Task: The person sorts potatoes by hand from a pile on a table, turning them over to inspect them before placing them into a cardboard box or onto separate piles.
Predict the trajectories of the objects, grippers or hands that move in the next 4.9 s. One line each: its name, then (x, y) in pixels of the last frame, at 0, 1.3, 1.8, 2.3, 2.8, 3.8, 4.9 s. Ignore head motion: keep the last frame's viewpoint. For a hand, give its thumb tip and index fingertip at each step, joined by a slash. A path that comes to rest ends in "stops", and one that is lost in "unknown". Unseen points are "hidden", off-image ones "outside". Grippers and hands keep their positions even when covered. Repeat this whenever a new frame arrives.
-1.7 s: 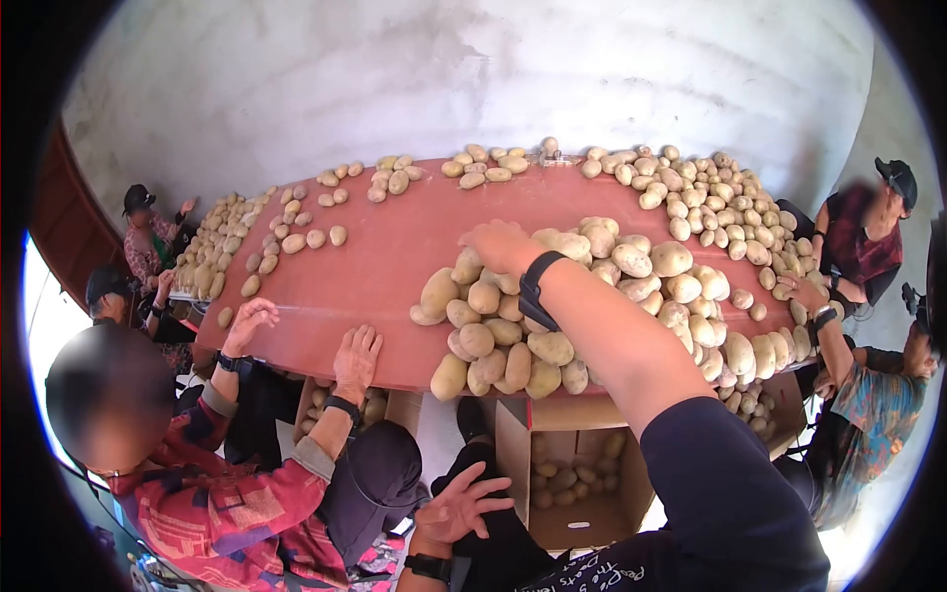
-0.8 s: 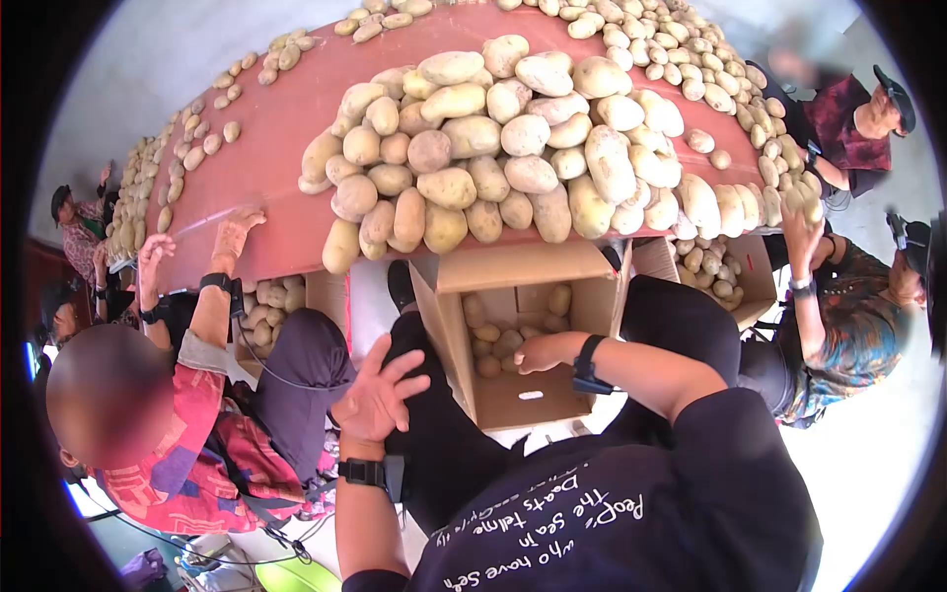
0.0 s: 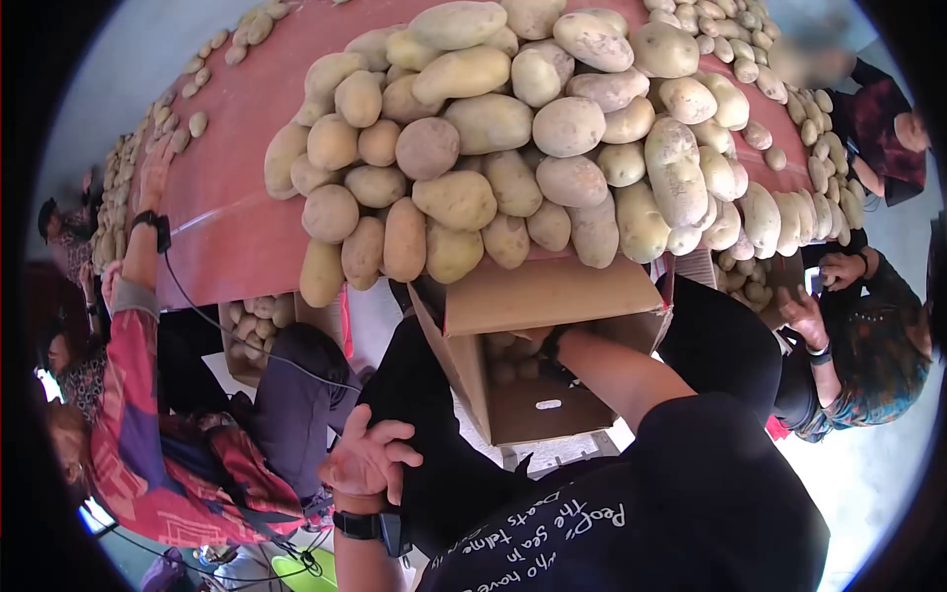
round brown potato: hidden (561, 401) (545, 375) (527, 346) (378, 63) (386, 62) (386, 62)
small yellow potato: hidden (523, 421) (679, 91) (700, 98) hidden hidden hidden
left hand: (330, 467)/(360, 400) (347, 480)/(374, 403) (360, 488)/(383, 407) (352, 488)/(384, 407) (344, 491)/(376, 413) (345, 489)/(370, 407) (329, 463)/(367, 399)
right hand: (511, 323)/(513, 309) (551, 440)/(537, 393) (691, 101)/(706, 84) (569, 314)/(529, 301) (365, 116)/(372, 14) (874, 240)/(914, 214) (519, 343)/(526, 320)

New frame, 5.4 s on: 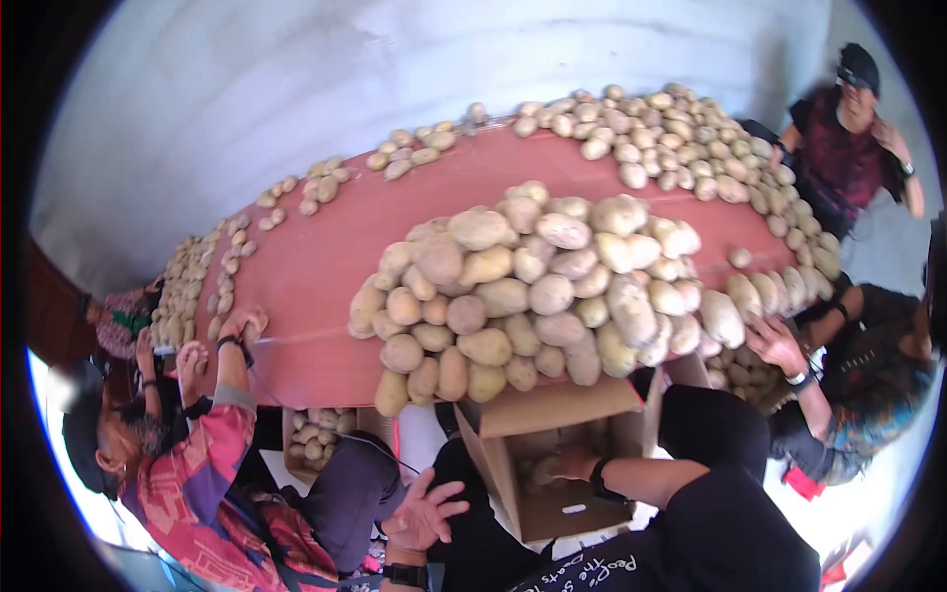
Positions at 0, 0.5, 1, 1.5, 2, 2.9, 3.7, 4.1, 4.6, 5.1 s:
long pale potato: (547, 469) (589, 444) (663, 244) (670, 240) (685, 237) (580, 206) stops
right hand: (552, 481)/(553, 457) (625, 455)/(609, 433) (685, 255)/(677, 242) (700, 254)/(690, 237) (714, 255)/(704, 240) (589, 228)/(588, 190) (558, 480)/(557, 474) (571, 450)/(573, 439) (567, 452)/(571, 440) (571, 485)/(582, 473)

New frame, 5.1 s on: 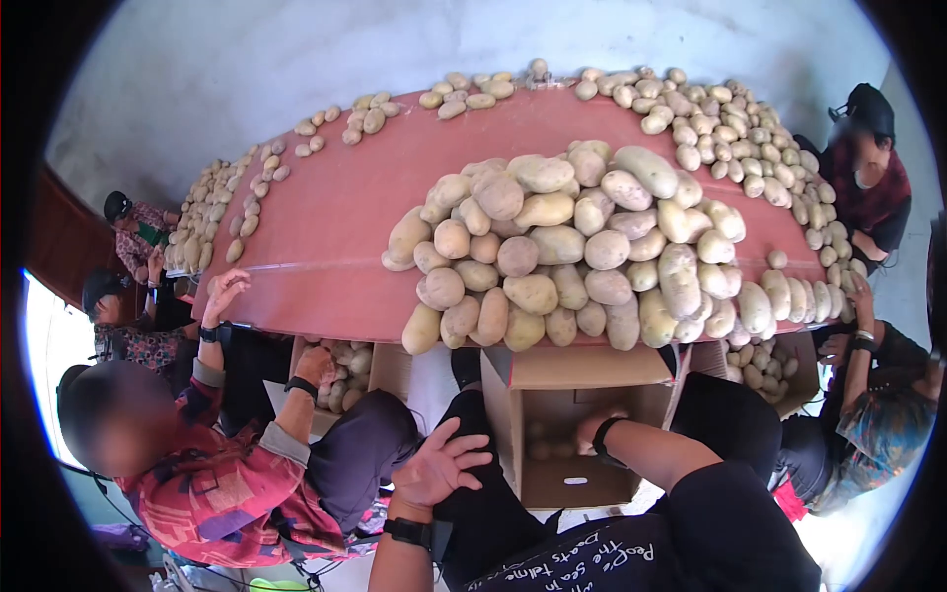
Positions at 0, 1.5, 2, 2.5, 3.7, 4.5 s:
greyish oval potato: hidden (620, 381) (594, 167) (590, 175) stops
yellow oval potato: hidden (425, 341) (481, 293) stops
left hand: (413, 470)/(456, 420) (498, 321)/(476, 270) (490, 338)/(433, 276) (375, 491)/(399, 426) (365, 480)/(404, 433) (377, 476)/(414, 433)
right hand: (582, 454)/(594, 444) (646, 387)/(617, 372) (608, 193)/(616, 163) (655, 281)/(653, 281) (571, 452)/(568, 447) (558, 476)/(551, 455)

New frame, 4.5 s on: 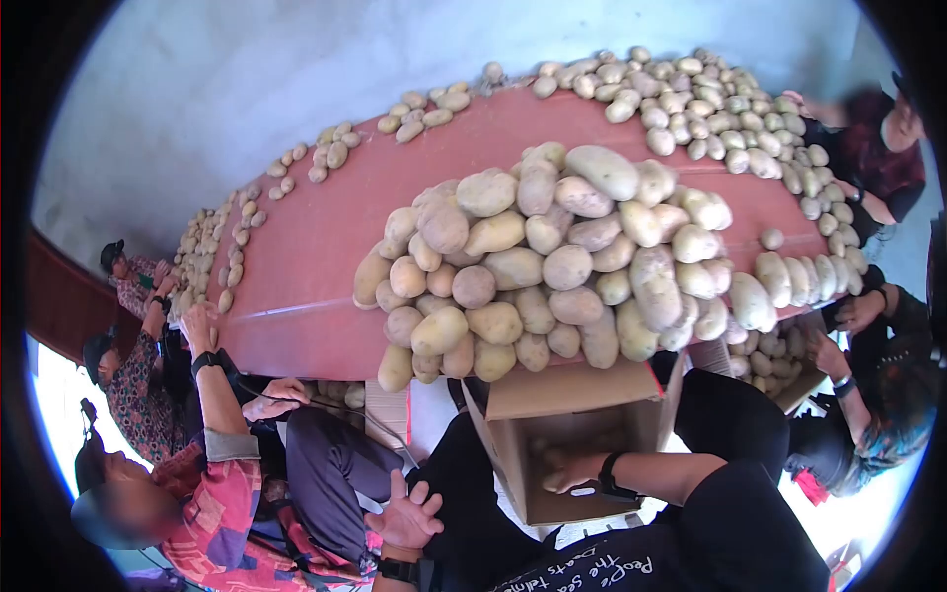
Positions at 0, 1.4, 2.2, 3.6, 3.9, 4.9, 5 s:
pale yellow potato: (556, 478) (693, 329) (713, 190) hidden hidden hidden hidden
left hand: (362, 514)/(393, 471) (447, 311)/(409, 275) (433, 486)/(395, 446) (413, 491)/(388, 450) unknown
right hand: (557, 493)/(551, 471) (685, 364)/(694, 306) (706, 196)/(702, 182) (579, 448)/(582, 447) (584, 462)/(585, 460) (574, 449)/(580, 439) (570, 451)/(576, 441)

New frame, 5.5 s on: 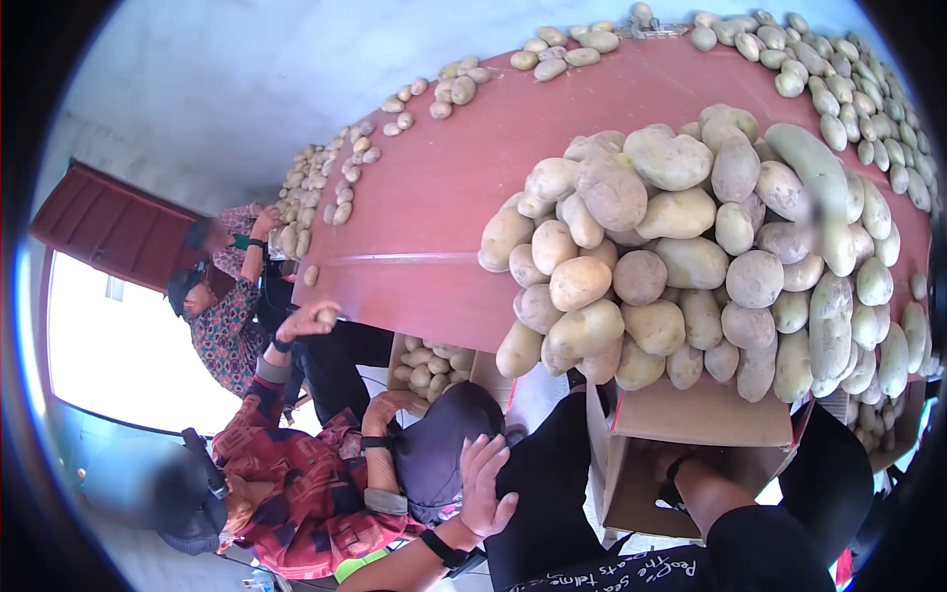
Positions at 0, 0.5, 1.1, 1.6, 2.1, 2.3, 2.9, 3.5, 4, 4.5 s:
tan oval potato: hidden hidden hidden (594, 581) (495, 519) (483, 513) (493, 511) (511, 509) (506, 517) (503, 517)
round tan potato: hidden (646, 487) hidden outside (479, 550) (469, 538) (479, 541) (491, 544) stops
small greenish potato: hidden hidden hidden outside (513, 553) (498, 547) (510, 539) (525, 547) stops
small pale oval potato: hidden hidden hidden hidden hidden hidden hidden hidden (649, 502) (793, 227)
left hand: (519, 491)/(505, 450) (529, 516)/(511, 483) outside/(702, 543) (548, 552)/(610, 531) (459, 509)/(498, 496) (462, 503)/(491, 494) (469, 499)/(501, 489) (473, 498)/(522, 492) (468, 507)/(511, 497) (462, 508)/(509, 497)
right hand: (652, 458)/(659, 447) (643, 507)/(646, 476) unknown

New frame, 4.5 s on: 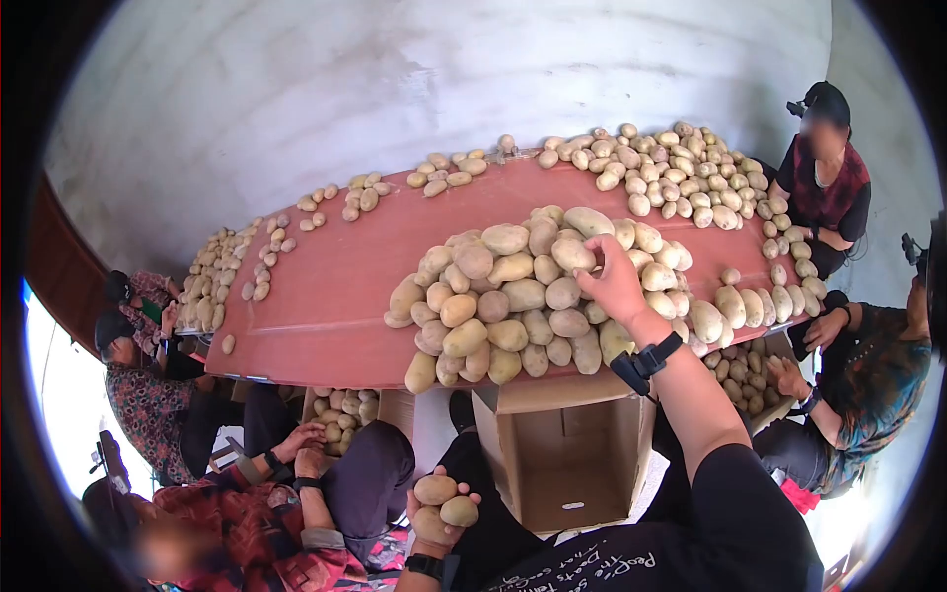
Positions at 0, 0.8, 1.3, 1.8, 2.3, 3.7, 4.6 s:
tan oval potato: (435, 488) (432, 481) (430, 482) (428, 489) (433, 488) (437, 482) (611, 468)
round tan potato: (429, 522) (428, 517) (430, 519) (428, 525) (433, 524) (438, 517) (559, 495)
small greenish potato: (459, 511) (458, 502) (452, 503) (462, 509) (548, 482) (647, 260) hidden
left hand: (401, 488)/(436, 468) (402, 483)/(442, 458) (400, 481)/(441, 460) (400, 486)/(440, 467) (401, 483)/(442, 470) (404, 478)/(444, 465) (556, 471)/(571, 480)
right hand: (577, 274)/(587, 250) (575, 289)/(572, 253) (477, 504)/(437, 494) (480, 528)/(455, 496) (551, 503)/(541, 467) (647, 265)/(663, 245) (607, 484)/(602, 453)

